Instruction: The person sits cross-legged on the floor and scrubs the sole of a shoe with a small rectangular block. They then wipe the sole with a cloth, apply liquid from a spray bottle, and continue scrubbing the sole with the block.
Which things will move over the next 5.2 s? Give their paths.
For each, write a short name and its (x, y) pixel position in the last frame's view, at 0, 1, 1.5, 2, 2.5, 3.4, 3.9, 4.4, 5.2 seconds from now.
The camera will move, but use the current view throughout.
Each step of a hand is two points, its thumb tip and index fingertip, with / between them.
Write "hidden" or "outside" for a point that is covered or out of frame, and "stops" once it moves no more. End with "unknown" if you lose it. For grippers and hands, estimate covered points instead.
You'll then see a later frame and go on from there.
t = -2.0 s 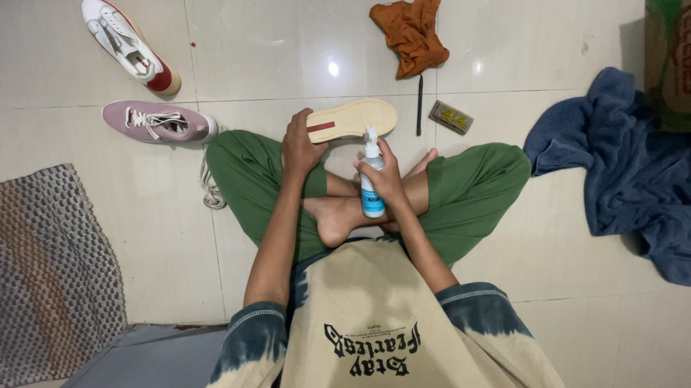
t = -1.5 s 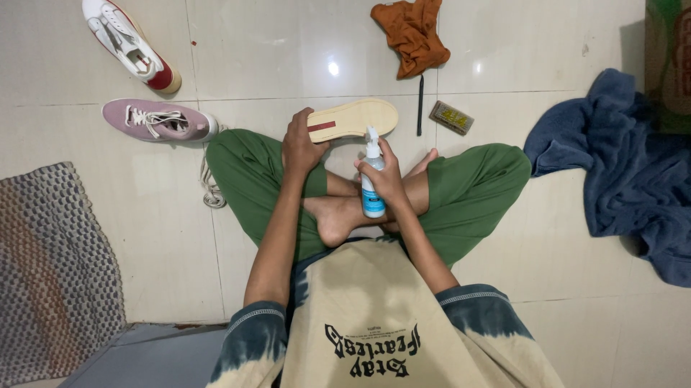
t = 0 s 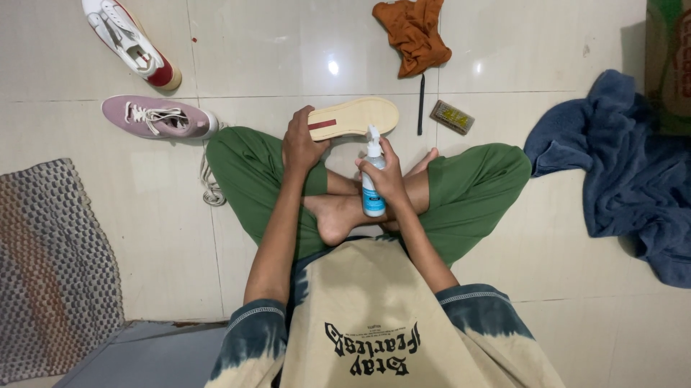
spray bottle with blue liquid: (374, 180) (372, 180) (373, 183) (374, 188) (375, 194) (374, 191) (379, 178) (419, 118) (490, 96)
right hand: (358, 161)/(367, 135) (358, 159)/(365, 137) (358, 164)/(365, 141) (361, 169)/(367, 147) (361, 175)/(369, 151) (360, 172)/(368, 151) (365, 159)/(375, 134) (402, 111)/(429, 92) (484, 91)/(534, 96)

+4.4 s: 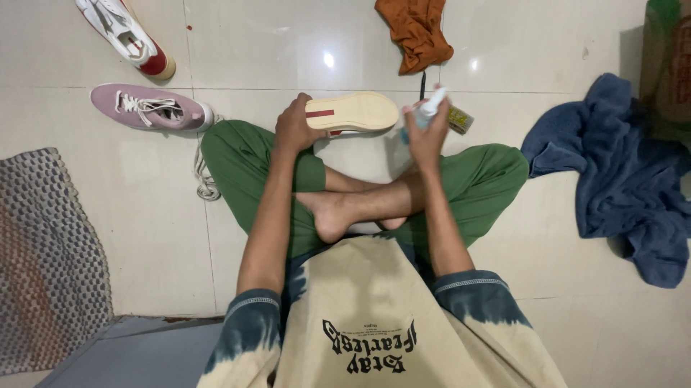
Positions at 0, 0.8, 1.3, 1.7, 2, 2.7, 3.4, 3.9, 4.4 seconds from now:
spray bottle with blue liquid: (422, 116) (492, 96) (502, 92) stops
small rectangular scrubbing block: (456, 117) (456, 117) (456, 117) (456, 117) (451, 113) (395, 115) (360, 95) (367, 130) (366, 96)
left hand: (326, 137)/(314, 103) (330, 138)/(318, 105) (331, 141)/(318, 110) (329, 139)/(319, 110) (330, 140)/(319, 109) (331, 142)/(321, 114) (332, 142)/(327, 116) stops
right hand: (403, 108)/(432, 90) (484, 90)/(534, 97) (492, 92)/(515, 93) (471, 107)/(518, 113) (444, 136)/(476, 104) (379, 123)/(394, 113) (347, 104)/(368, 88) (352, 141)/(374, 122) (351, 101)/(372, 81)

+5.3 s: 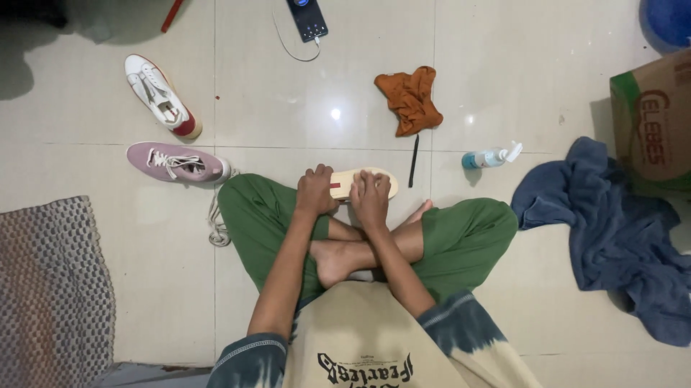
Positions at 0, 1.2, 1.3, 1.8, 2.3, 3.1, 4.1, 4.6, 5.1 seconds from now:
small rectangular scrubbing block: (367, 180) (365, 165) (364, 162) (369, 190) (367, 178) (364, 176) (366, 198) (361, 166) (362, 186)
right hand: (354, 185)/(363, 172) (352, 168)/(360, 157) (352, 164)/(360, 154) (355, 192)/(363, 181) (354, 181)/(362, 169) (350, 181)/(358, 168) (354, 200)/(361, 188) (348, 169)/(356, 158) (350, 187)/(356, 177)

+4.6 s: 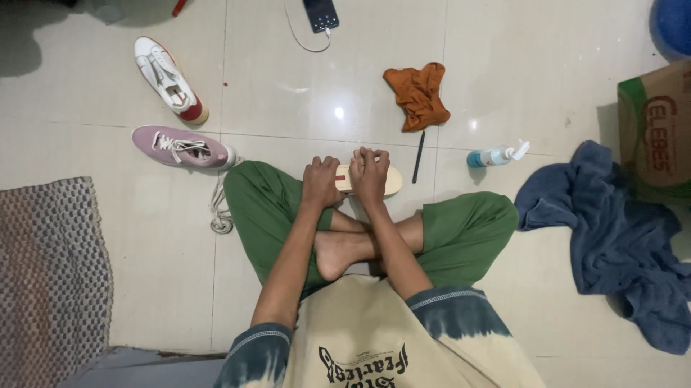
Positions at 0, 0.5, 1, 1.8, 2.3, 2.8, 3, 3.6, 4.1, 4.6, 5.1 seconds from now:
small rectangular scrubbing block: (367, 160) (368, 179) (369, 187) (372, 193) (365, 154) (370, 183) (369, 156) (369, 171) (370, 188) (370, 162) (369, 166)
right hand: (354, 161)/(362, 151) (355, 180)/(362, 169) (357, 189)/(365, 177) (358, 198)/(364, 181) (351, 161)/(359, 145) (355, 186)/(362, 171) (356, 161)/(363, 145) (355, 174)/(361, 159) (356, 193)/(364, 177) (357, 167)/(364, 151) (355, 170)/(362, 155)

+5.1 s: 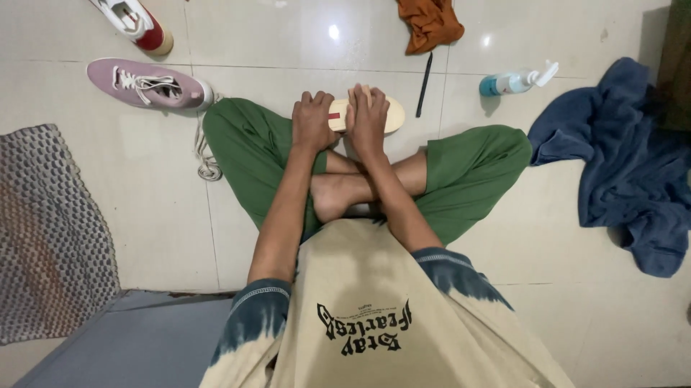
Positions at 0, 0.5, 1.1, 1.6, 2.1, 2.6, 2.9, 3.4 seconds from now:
small rectangular scrubbing block: (365, 98) (368, 123) (367, 129) (364, 102) (364, 88) (365, 113) (366, 89) (363, 102)
right hand: (349, 104)/(356, 86) (354, 128)/(361, 109) (354, 137)/(360, 118) (351, 109)/(360, 89) (350, 94)/(359, 74) (350, 119)/(358, 99) (349, 93)/(357, 74) (348, 104)/(357, 89)

